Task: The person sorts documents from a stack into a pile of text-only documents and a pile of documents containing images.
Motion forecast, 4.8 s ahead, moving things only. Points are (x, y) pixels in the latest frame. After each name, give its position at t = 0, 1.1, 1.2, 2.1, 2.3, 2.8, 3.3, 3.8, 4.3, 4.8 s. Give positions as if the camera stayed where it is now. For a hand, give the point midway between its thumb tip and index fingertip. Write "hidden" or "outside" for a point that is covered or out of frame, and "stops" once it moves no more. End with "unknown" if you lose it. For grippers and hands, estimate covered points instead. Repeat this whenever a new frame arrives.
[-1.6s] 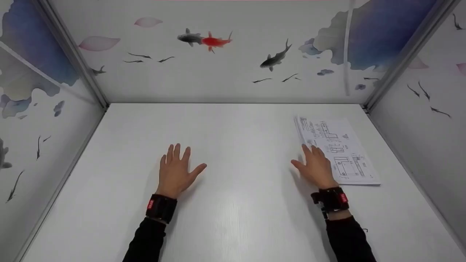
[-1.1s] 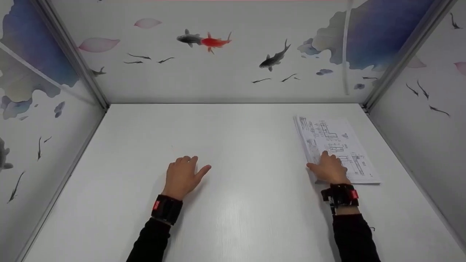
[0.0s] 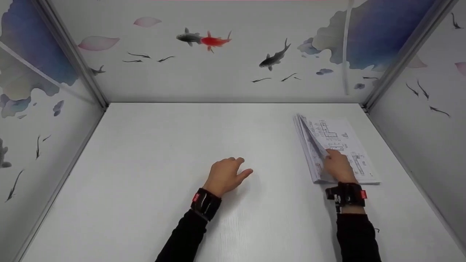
technical drawing document with red stamp: (339, 147) (339, 147) (339, 148) (266, 132) (254, 131) (242, 133) (237, 137) (221, 139) (192, 146) (175, 152)
left hand: (251, 167) (270, 170) (274, 168) (262, 144) (249, 142) (224, 133) (218, 132) (202, 142) (174, 146) (153, 157)
right hand: (326, 153) (323, 151) (322, 151) (264, 160) (250, 160) (278, 138) (269, 141) (249, 147) (222, 151) (200, 165)

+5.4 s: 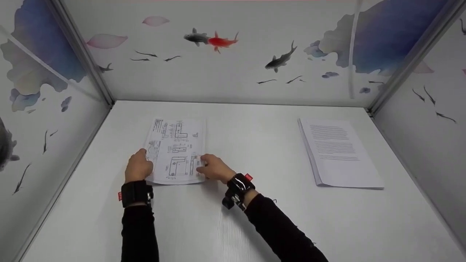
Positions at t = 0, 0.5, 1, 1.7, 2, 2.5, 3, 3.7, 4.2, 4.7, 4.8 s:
left hand: (152, 158) (151, 158) (167, 153) (201, 148) (218, 145) (233, 146) (237, 149) (238, 153) (238, 155) (242, 156) (245, 158)
right hand: (202, 165) (203, 163) (222, 150) (303, 142) (318, 155) (320, 159) (323, 158) (336, 150) (313, 161) (324, 153) (321, 154)

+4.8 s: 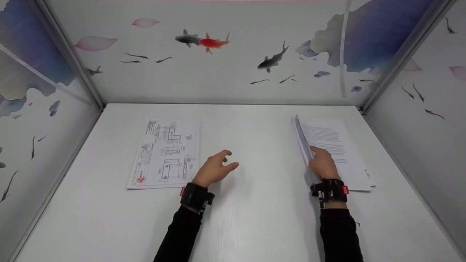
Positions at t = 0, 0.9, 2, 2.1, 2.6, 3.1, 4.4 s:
text document with two paragraphs: (333, 151) (287, 143) (239, 141) (240, 142) (244, 147) (250, 148) (249, 150)
left hand: (239, 159) (247, 154) (225, 139) (222, 137) (225, 139) (233, 155) (230, 168)
right hand: (315, 153) (273, 150) (255, 152) (267, 148) (275, 147) (281, 146) (278, 163)

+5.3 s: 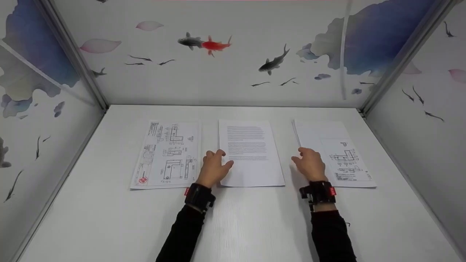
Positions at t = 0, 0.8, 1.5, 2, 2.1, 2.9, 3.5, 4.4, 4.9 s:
mostly blank document with small drawing: (335, 151) (335, 151) (338, 150) (340, 149) (340, 149) (323, 143) (273, 135) (228, 132) (221, 139)
left hand: (233, 159) (240, 157) (241, 157) (240, 156) (240, 156) (250, 154) (248, 145) (215, 137) (202, 134)
right hand: (298, 154) (312, 165) (324, 151) (318, 154) (320, 153) (310, 147) (270, 152) (253, 147) (257, 147)

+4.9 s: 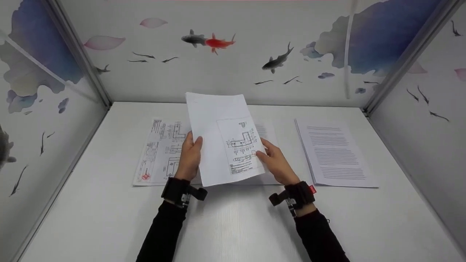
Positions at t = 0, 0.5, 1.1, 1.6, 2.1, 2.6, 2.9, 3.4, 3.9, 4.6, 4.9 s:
mostly blank document with small drawing: (224, 137) (219, 132) (186, 130) (168, 141) (172, 148) stops
left hand: (204, 132) (199, 135) (156, 136) (136, 146) (142, 152) (143, 158) (143, 161) (144, 168) (146, 164) (171, 141) (194, 138)
right hand: (260, 145) (252, 142) (216, 144) (200, 158) (198, 165) (202, 172) (201, 176) (202, 175) (205, 173) (263, 142) (298, 142)

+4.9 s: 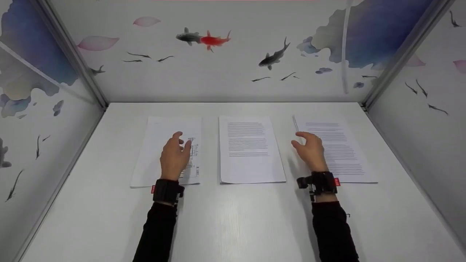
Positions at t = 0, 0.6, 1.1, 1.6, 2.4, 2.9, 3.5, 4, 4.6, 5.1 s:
full-page text document: (335, 147) (335, 147) (337, 146) (338, 145) (337, 143) (309, 133) (260, 130) (249, 128) (241, 130) (250, 136)
left hand: (191, 138) (221, 137) (222, 140) (221, 140) (233, 146) (246, 146) (250, 138) (238, 135) (221, 132) (229, 142)
right hand: (297, 139) (313, 155) (322, 148) (316, 151) (324, 146) (302, 139) (264, 147) (247, 153) (280, 140) (282, 143)

